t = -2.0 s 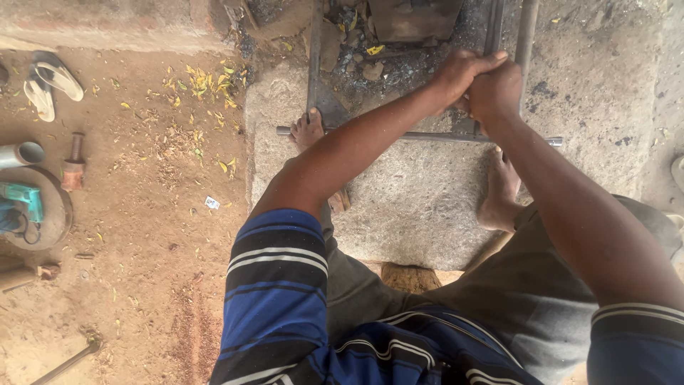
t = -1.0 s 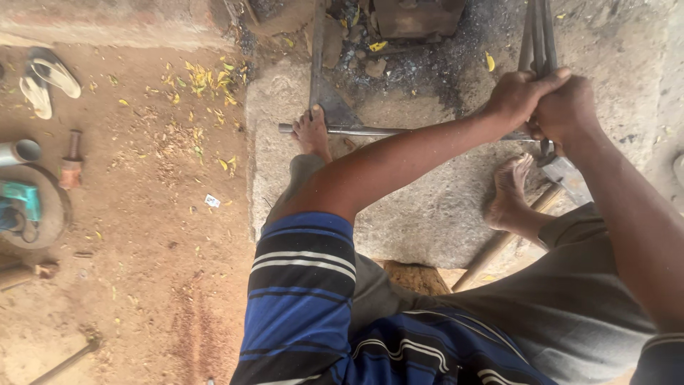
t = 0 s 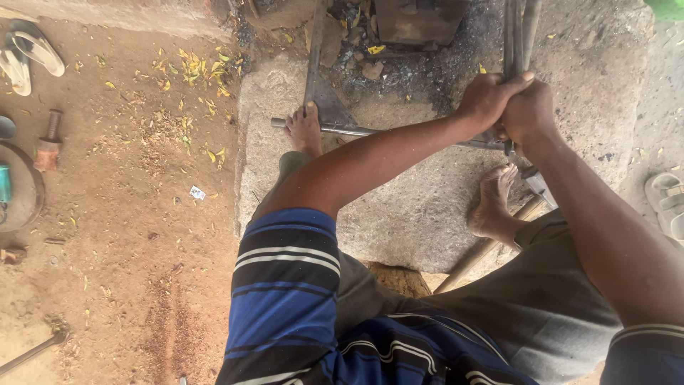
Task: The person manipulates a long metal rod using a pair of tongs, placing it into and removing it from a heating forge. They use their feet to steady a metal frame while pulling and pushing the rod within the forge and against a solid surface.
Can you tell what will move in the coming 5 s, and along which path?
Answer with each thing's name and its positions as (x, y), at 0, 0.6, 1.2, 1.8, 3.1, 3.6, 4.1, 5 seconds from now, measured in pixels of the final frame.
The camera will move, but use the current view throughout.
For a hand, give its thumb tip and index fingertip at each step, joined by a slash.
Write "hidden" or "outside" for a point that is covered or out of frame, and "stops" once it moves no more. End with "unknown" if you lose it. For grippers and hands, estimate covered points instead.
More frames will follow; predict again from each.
long metal tongs: (514, 50) (511, 44) (506, 38) (512, 34) (501, 23) (518, 33) (533, 57) (534, 76)
left hand: (528, 76)/(519, 99) (523, 71)/(514, 98) (515, 63)/(506, 92) (526, 53)/(515, 78) (504, 49)/(493, 77) (525, 64)/(517, 89) (550, 82)/(535, 111) (554, 106)/(539, 135)
right hand: (504, 85)/(499, 100) (499, 81)/(495, 97) (494, 77)/(491, 86) (502, 76)/(493, 86) (485, 64)/(478, 72) (497, 77)/(495, 87) (521, 100)/(517, 110) (528, 124)/(522, 138)

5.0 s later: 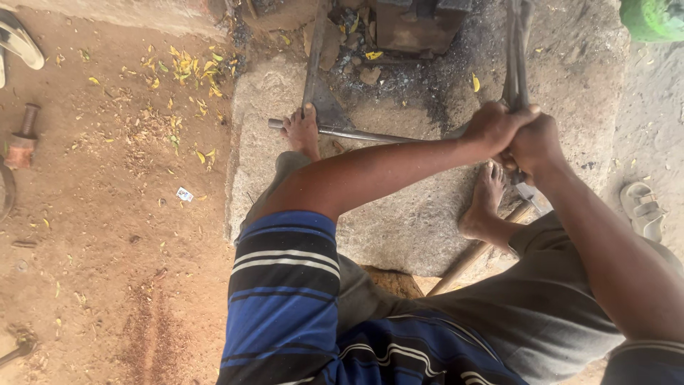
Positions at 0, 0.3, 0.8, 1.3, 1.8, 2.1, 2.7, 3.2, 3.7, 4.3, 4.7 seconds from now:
long metal tongs: (516, 78) (512, 69) (506, 53) (501, 42) (503, 40) (509, 36) (500, 46) (509, 46) (514, 48) (518, 59) (519, 68)
left hand: (534, 108)/(519, 135) (527, 96)/(509, 120) (518, 79)/(504, 101) (509, 66)/(495, 92) (515, 65)/(500, 85) (521, 64)/(503, 88) (515, 72)/(501, 96) (525, 74)/(506, 101) (533, 77)/(515, 100) (541, 85)/(525, 112) (539, 96)/(524, 125)
right hand: (510, 123)/(504, 137) (497, 112)/(497, 125) (490, 93)/(488, 107) (481, 83)/(480, 95) (484, 82)/(482, 94) (489, 81)/(490, 93) (485, 90)/(485, 101) (495, 92)/(494, 104) (501, 100)/(500, 112) (507, 106)/(507, 118) (511, 117)/(505, 126)

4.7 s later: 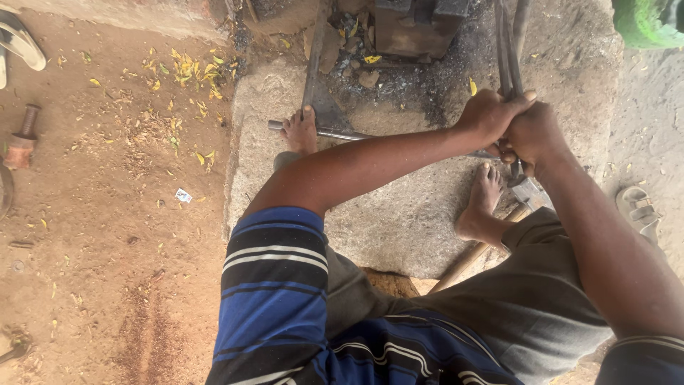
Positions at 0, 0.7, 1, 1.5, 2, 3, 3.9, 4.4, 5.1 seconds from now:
long metal tongs: (509, 67) (505, 70) (498, 62) (499, 53) (496, 50) (503, 26) (506, 38) (524, 56) (532, 79)
left hand: (529, 95)/(515, 124) (517, 99)/(500, 122) (507, 91)/(491, 111) (505, 79)/(491, 107) (502, 75)/(486, 99) (504, 45)/(487, 72) (512, 59)/(499, 83) (535, 81)/(518, 102) (564, 109)/(540, 131)
right hand: (501, 115)/(495, 124) (491, 118)/(484, 127) (478, 105)/(471, 115) (476, 98)/(472, 108) (472, 93)/(471, 105) (474, 64)/(466, 77) (482, 75)/(480, 86) (503, 94)/(501, 102) (534, 133)/(532, 142)

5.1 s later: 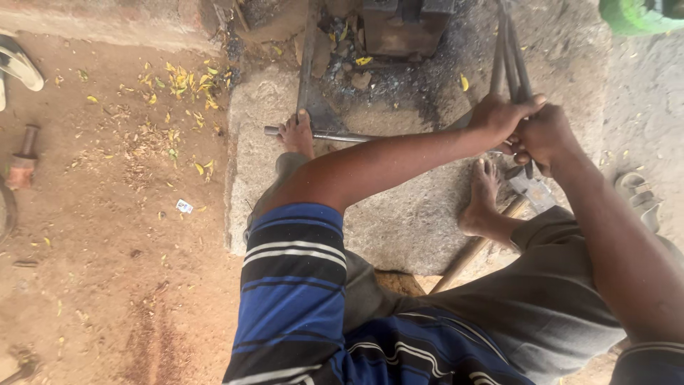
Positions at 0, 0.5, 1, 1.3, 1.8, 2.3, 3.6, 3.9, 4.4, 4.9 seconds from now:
long metal tongs: (510, 71) (514, 71) (520, 57) (521, 53) (510, 42) (489, 27) (513, 42) (510, 49) (512, 86) (510, 66)
left hand: (541, 98)/(522, 122) (544, 104)/(526, 125) (540, 85)/(523, 112) (538, 80)/(520, 105) (525, 68)/(507, 91) (500, 49)/(484, 83) (536, 67)/(516, 97) (534, 78)/(514, 107) (533, 120)/(512, 141) (525, 98)/(505, 123)
right hand: (514, 124)/(513, 133) (518, 128)/(512, 139) (514, 106)/(508, 115) (509, 101)/(506, 110) (496, 88)/(495, 100) (475, 72)/(473, 83) (506, 92)/(503, 99) (507, 102)/(503, 110) (504, 137)/(496, 145) (499, 119)/(493, 128)

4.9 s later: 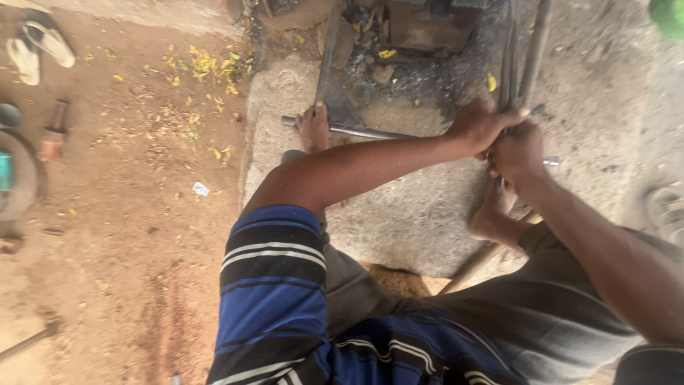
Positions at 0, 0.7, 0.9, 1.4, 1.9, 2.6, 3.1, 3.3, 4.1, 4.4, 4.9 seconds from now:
long metal tongs: (508, 78) (489, 53) (490, 46) (491, 34) (489, 33) (504, 47) (509, 52) (519, 52) (513, 73) (457, 67) (432, 39)
left hand: (522, 111)/(502, 135) (500, 80)/(486, 105) (499, 70)/(488, 95) (499, 58)/(478, 84) (500, 58)/(483, 80) (520, 73)/(500, 98) (529, 78)/(508, 106) (537, 80)/(516, 104) (527, 109)/(500, 141) (471, 80)/(481, 98) (453, 59)/(444, 73)
right hand: (494, 131)/(487, 140) (468, 99)/(465, 104) (470, 88)/(467, 99) (462, 80)/(463, 91) (465, 84)/(464, 91) (486, 97)/(484, 105) (492, 103)/(490, 112) (503, 104)/(499, 113) (503, 126)/(497, 132) (472, 119)/(461, 131) (426, 122)/(431, 117)

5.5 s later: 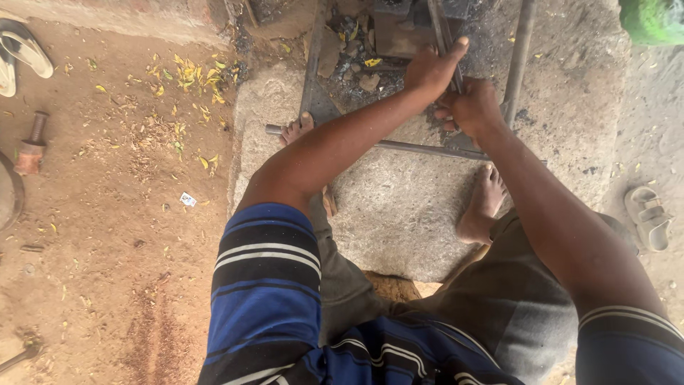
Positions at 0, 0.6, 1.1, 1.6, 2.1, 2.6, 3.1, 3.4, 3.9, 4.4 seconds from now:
long metal tongs: (441, 32) (449, 36) (447, 33) (448, 28) (446, 20) (440, 21) (419, 39) (413, 44) (401, 66) (393, 83)
flat metal bar workpiece: hidden hidden hidden hidden hidden hidden hidden hidden outside (403, 3)
left hand: (467, 42)/(446, 66) (466, 46)/(455, 77) (465, 45)/(449, 73) (469, 39)/(453, 68) (469, 26)/(452, 56) (467, 32)/(455, 54) (434, 63)/(423, 63) (426, 65)/(419, 70) (411, 94)/(405, 98) (404, 112)/(399, 118)
right hand: (442, 92)/(442, 94) (449, 93)/(447, 94) (446, 90)/(445, 98) (445, 89)/(446, 99) (445, 78)/(450, 88) (438, 90)/(440, 96) (416, 110)/(426, 112) (410, 105)/(412, 111) (393, 137)/(390, 140) (384, 158)/(390, 151)

